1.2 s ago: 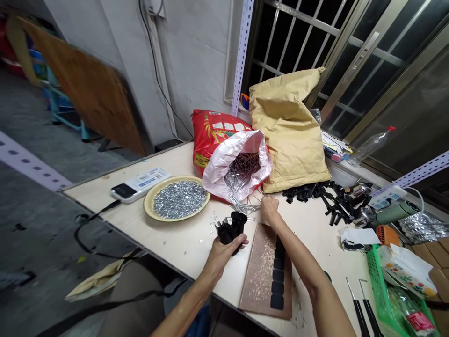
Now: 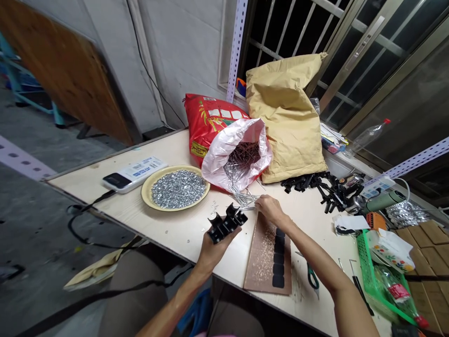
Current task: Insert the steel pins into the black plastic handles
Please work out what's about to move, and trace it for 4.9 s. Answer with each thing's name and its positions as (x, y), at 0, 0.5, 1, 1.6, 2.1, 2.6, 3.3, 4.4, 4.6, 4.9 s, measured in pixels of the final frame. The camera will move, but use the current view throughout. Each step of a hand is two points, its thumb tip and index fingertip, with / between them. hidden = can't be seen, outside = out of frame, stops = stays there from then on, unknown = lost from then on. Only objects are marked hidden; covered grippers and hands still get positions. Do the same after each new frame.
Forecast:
bunch of black plastic handles: (227, 224) (232, 221) (237, 224) (222, 211) (236, 214) (237, 216) (227, 208) (244, 217) stops
steel pin: (253, 202) (260, 197) (251, 199) hidden hidden hidden hidden hidden hidden hidden
steel pin: hidden hidden hidden (258, 198) (257, 207) (250, 203) hidden hidden hidden hidden
left hand: (239, 226)/(234, 222) (235, 227)/(232, 218) (241, 230)/(239, 218) (236, 217)/(234, 222) (242, 222)/(238, 222) (239, 224)/(236, 222) (238, 217)/(231, 209) (238, 225)/(241, 223) (241, 224)/(242, 222) (245, 223)/(242, 218)
right hand: (259, 204)/(258, 207) (267, 196)/(264, 197) (259, 202)/(251, 197) (265, 200)/(260, 201) (269, 203)/(261, 207) (257, 201)/(249, 205) (244, 206)/(240, 209) (252, 202)/(251, 197) (254, 204)/(250, 201) (272, 198)/(270, 202)

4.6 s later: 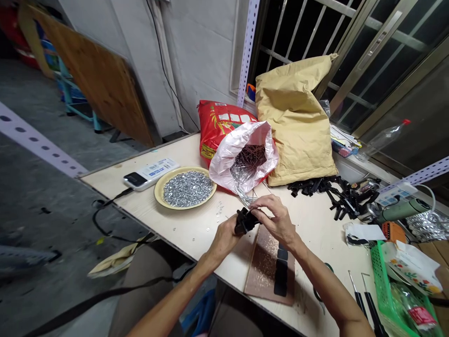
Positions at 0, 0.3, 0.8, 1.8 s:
bunch of black plastic handles: (246, 221) (245, 219) (245, 211) (253, 215)
left hand: (243, 227)/(245, 225) (247, 226)/(245, 221) (249, 221)/(243, 222) (259, 230)/(257, 224)
right hand: (256, 207)/(252, 204) (277, 202)/(275, 206) (278, 198)/(273, 199) (251, 223)/(245, 211)

